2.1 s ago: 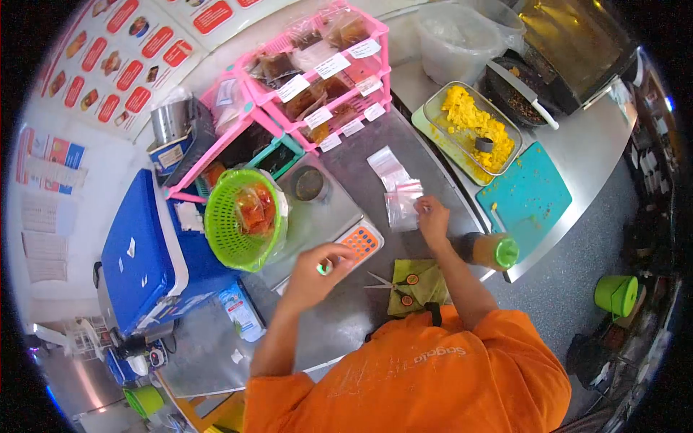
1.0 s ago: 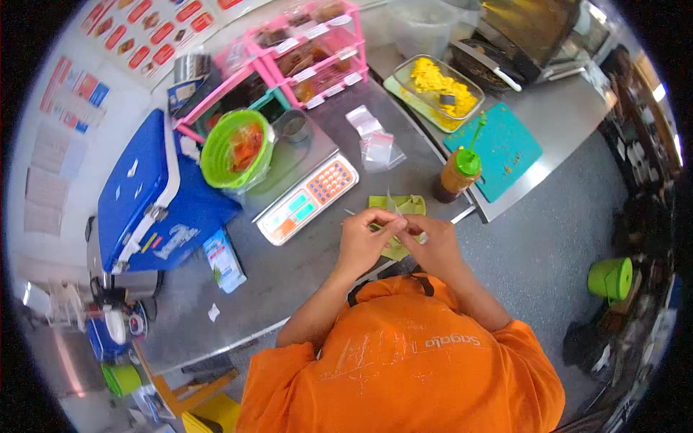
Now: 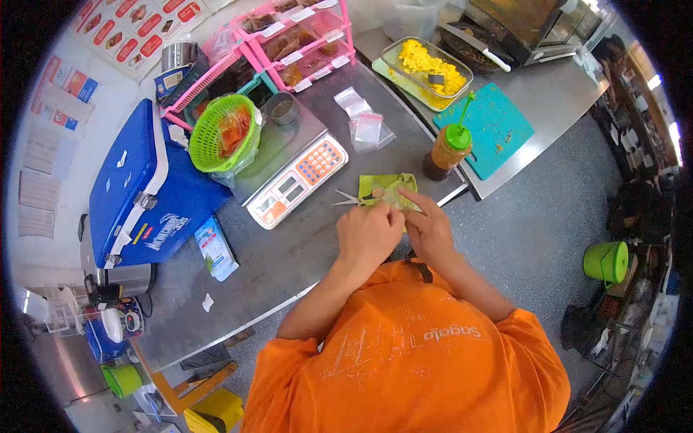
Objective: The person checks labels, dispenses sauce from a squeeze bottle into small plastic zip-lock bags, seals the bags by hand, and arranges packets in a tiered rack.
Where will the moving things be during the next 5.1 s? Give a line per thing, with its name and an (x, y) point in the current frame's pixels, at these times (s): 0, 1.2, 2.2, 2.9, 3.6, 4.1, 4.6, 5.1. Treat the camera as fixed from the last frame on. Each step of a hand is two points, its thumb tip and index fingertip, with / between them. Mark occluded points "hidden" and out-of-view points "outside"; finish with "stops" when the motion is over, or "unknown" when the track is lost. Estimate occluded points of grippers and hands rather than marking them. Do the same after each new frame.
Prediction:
sauce squeeze bottle with green cap: (446, 153) (431, 137) (471, 20) (446, 143) stops
small clear zip-lock bag: (398, 201) (389, 167) (403, 132) (382, 141) (355, 172) (319, 129) (273, 92) (278, 97)
left hand: (393, 212)/(386, 217) (396, 171)/(382, 147) (398, 119)/(391, 113) (364, 133)/(366, 135) (344, 164)/(340, 159) (312, 124)/(308, 122) (267, 86)/(265, 81) (271, 94)/(266, 81)
right hand: (407, 213)/(403, 209) (455, 131)/(432, 125) (453, 37)/(474, 1) (450, 147)/(427, 143) (363, 164)/(362, 158) (324, 122)/(325, 121) (341, 141)/(339, 133) (368, 146)/(367, 141)

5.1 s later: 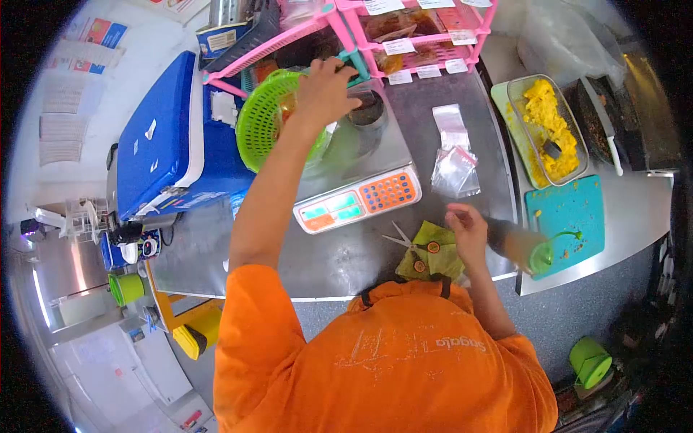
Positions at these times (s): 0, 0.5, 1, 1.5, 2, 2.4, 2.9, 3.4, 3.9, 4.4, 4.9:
sauce squeeze bottle with green cap: (520, 247) (520, 247) (520, 247) (520, 247) (520, 247) (520, 247) (520, 247) (520, 247) (520, 247) (520, 247) (520, 233)
small clear zip-lock bag: (365, 107) outside outside outside outside hidden hidden hidden hidden hidden hidden
small clear zip-lock bag: hidden (457, 167) (463, 163) (471, 158) (469, 219) (450, 305) (454, 344) (459, 345) (475, 342) (468, 342) (468, 303)
left hand: (357, 100)/(355, 77) outside outside outside (435, 222)/(438, 219) (447, 318)/(447, 310) (440, 368)/(438, 361) (445, 367)/(439, 365) (462, 384)/(455, 379) (463, 360)/(476, 354) (464, 316)/(470, 299)
right hand: (448, 215)/(451, 207) (445, 183)/(450, 170) (460, 176)/(466, 174) (490, 157)/(486, 155) (492, 211)/(492, 194) (455, 320)/(456, 310) (449, 361)/(444, 346) (450, 367)/(453, 364) (471, 351)/(471, 338) (462, 341)/(465, 322) (535, 246)/(512, 225)

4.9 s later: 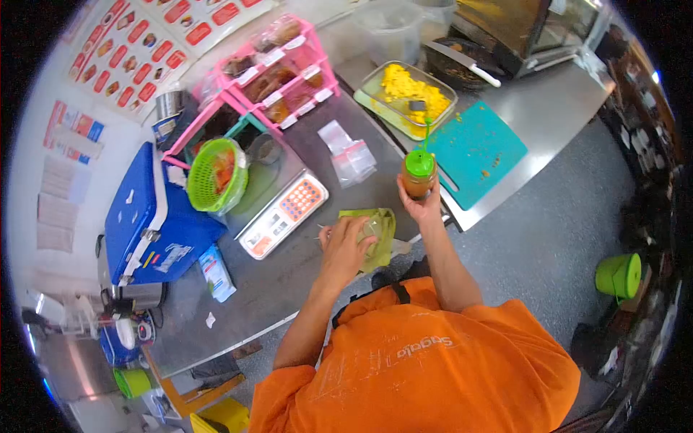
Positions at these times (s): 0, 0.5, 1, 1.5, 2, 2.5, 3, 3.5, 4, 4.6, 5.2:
sauce squeeze bottle with green cap: (418, 175) (387, 152) (327, 140) (290, 163) (369, 178) (421, 186) stops
small clear zip-lock bag: (370, 228) (319, 210) (313, 231) (310, 234) (304, 224) (285, 222) (306, 249) (319, 251) (268, 211) (282, 206) (294, 188)
left hand: (371, 239)/(363, 219) (329, 213)/(309, 200) (313, 222)/(303, 219) (299, 228)/(297, 219) (293, 220)/(301, 220) (261, 210)/(267, 204) (268, 250)/(269, 250) (309, 252)/(305, 256) (258, 212)/(256, 211) (273, 202)/(267, 197) (280, 183)/(278, 182)
right hand: (438, 177)/(409, 175) (403, 144)/(391, 134) (309, 171)/(349, 96) (274, 188)/(317, 108) (388, 162)/(369, 162) (421, 201)/(399, 200) (353, 205)/(353, 203) (321, 236)/(319, 231) (286, 196)/(285, 192) (291, 193)/(291, 190) (310, 184)/(311, 181)

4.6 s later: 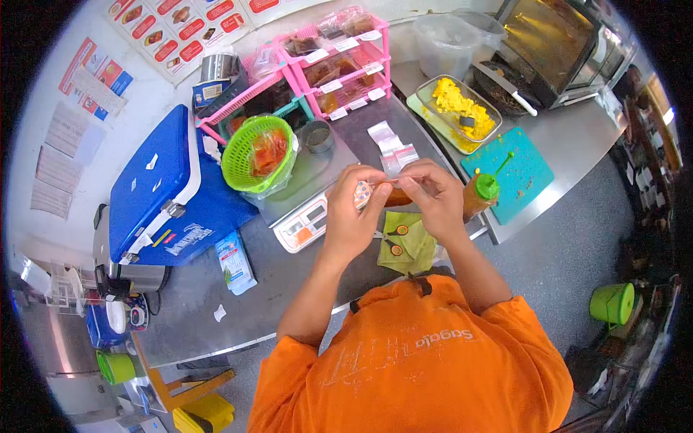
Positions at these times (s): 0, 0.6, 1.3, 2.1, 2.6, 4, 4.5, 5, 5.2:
small clear zip-lock bag: (394, 193) (378, 178) (317, 129) (319, 121) (329, 23) (332, 28) stops
small clear zip-lock bag: hidden hidden hidden hidden (403, 163) (395, 162) (474, 228) (552, 304) (561, 311)
left hand: (386, 186)/(378, 180) (369, 170)/(364, 169) (290, 118)/(293, 106) (310, 106)/(309, 106) (323, 20)/(324, 19) (359, 206)/(356, 199) (461, 242)/(461, 241) (557, 312)/(553, 311) (568, 324)/(562, 321)
right hand: (403, 181)/(401, 178) (395, 177)/(395, 174) (412, 236)/(410, 229) (431, 224)/(429, 218) (424, 224)/(423, 221) (400, 158)/(394, 162) (507, 235)/(518, 221) (559, 318)/(557, 308) (563, 331)/(563, 324)

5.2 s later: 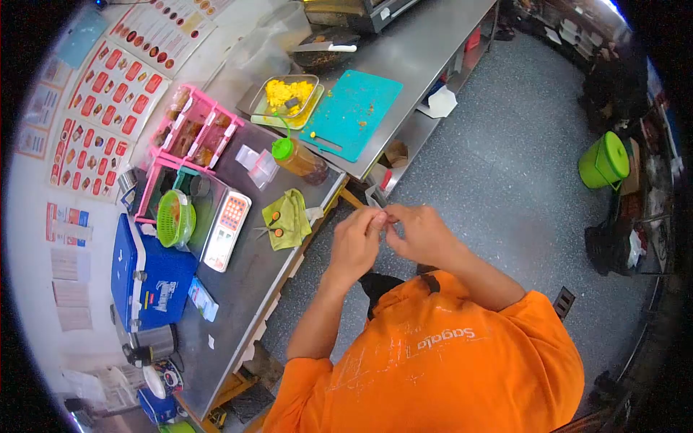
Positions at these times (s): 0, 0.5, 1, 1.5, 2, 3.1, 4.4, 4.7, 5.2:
sauce squeeze bottle with green cap: (299, 160) (299, 160) (299, 160) (299, 160) (297, 157) (163, 144) (265, 151) (296, 156) (289, 156)
small clear zip-lock bag: (378, 206) (385, 217) (316, 233) (261, 222) (238, 210) (195, 203) (195, 188) (195, 192) (198, 200)
left hand: (381, 215)/(379, 216) (383, 232)/(379, 235) (296, 237)/(295, 231) (252, 225)/(247, 214) (239, 209)/(231, 202) (186, 199)/(182, 197) (180, 190)/(186, 187) (181, 194)/(184, 191) (183, 205)/(186, 204)
right hand: (389, 225)/(388, 218) (397, 223)/(398, 217) (317, 231)/(310, 224) (258, 214)/(259, 222) (313, 154)/(290, 165) (165, 158)/(169, 126) (271, 141)/(260, 153) (304, 152)/(288, 162) (197, 192)/(197, 190)

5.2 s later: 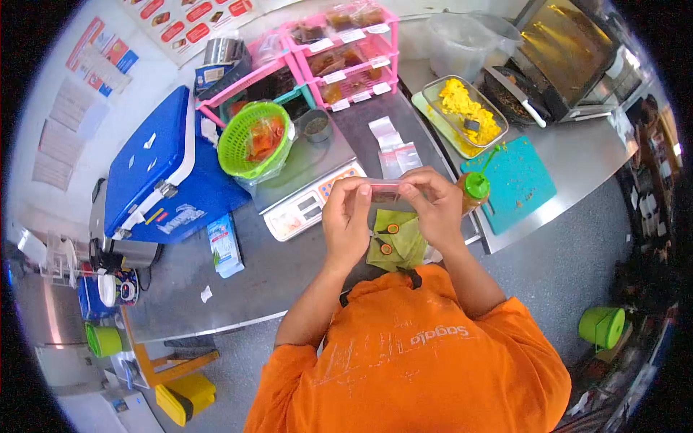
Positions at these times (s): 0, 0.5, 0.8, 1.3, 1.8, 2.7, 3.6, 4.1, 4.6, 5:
small clear zip-lock bag: (384, 192) (384, 196) (374, 186) (318, 114) (317, 116) (320, 26) (345, 13) (354, 9) (347, 2) (361, 1)
left hand: (367, 187)/(367, 185) (378, 193)/(375, 189) (362, 175)/(361, 172) (307, 106)/(303, 92) (301, 109)/(296, 99) (309, 26)/(314, 21) (341, 9)/(343, 4) (357, 9)/(355, 8) outside (366, 1)/(367, 2)
right hand: (402, 186)/(401, 181) (390, 190)/(390, 186) (387, 179)/(384, 173) (394, 210)/(391, 206) (409, 216)/(405, 211) (353, 19)/(348, 12) (372, 15)/(359, 2) (377, 12)/(377, 6) (380, 15)/(378, 12) (370, 4)/(369, 2)

